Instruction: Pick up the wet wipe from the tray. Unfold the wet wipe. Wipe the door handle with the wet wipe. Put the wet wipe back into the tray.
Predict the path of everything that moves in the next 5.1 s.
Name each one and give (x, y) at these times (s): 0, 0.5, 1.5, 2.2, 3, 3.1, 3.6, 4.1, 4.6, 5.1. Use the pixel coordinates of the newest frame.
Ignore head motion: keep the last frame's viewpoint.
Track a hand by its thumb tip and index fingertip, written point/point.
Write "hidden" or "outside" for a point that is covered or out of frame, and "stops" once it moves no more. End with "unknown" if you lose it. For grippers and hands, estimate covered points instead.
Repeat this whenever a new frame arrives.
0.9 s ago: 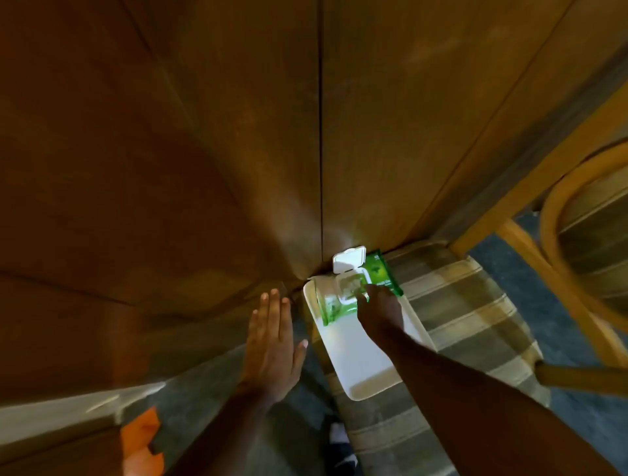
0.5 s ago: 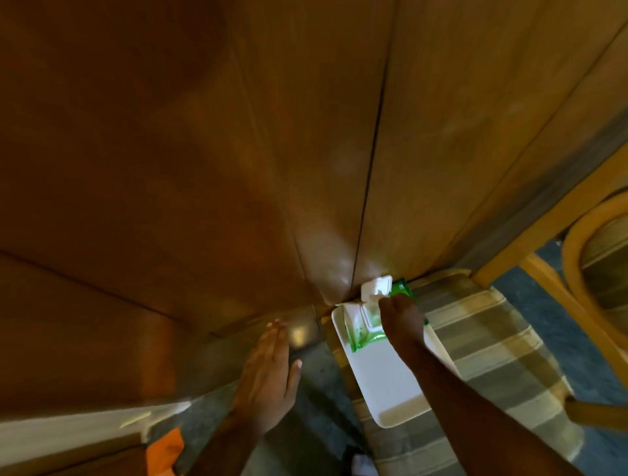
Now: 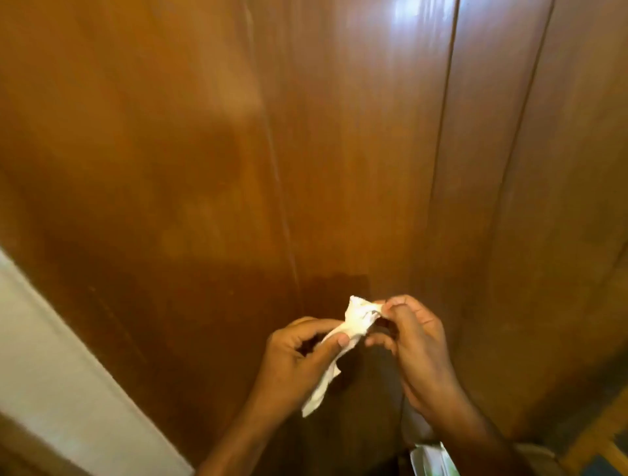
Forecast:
white wet wipe: (345, 336) (278, 284) (84, 394) outside outside outside outside outside (404, 383) outside
left hand: (344, 336)/(347, 325) (207, 262)/(229, 274) outside outside outside outside outside outside (308, 446)/(303, 410) outside
right hand: (381, 302)/(369, 308) (339, 205)/(329, 221) (127, 323)/(81, 328) outside outside outside outside outside/(22, 471) (431, 422)/(424, 407) outside

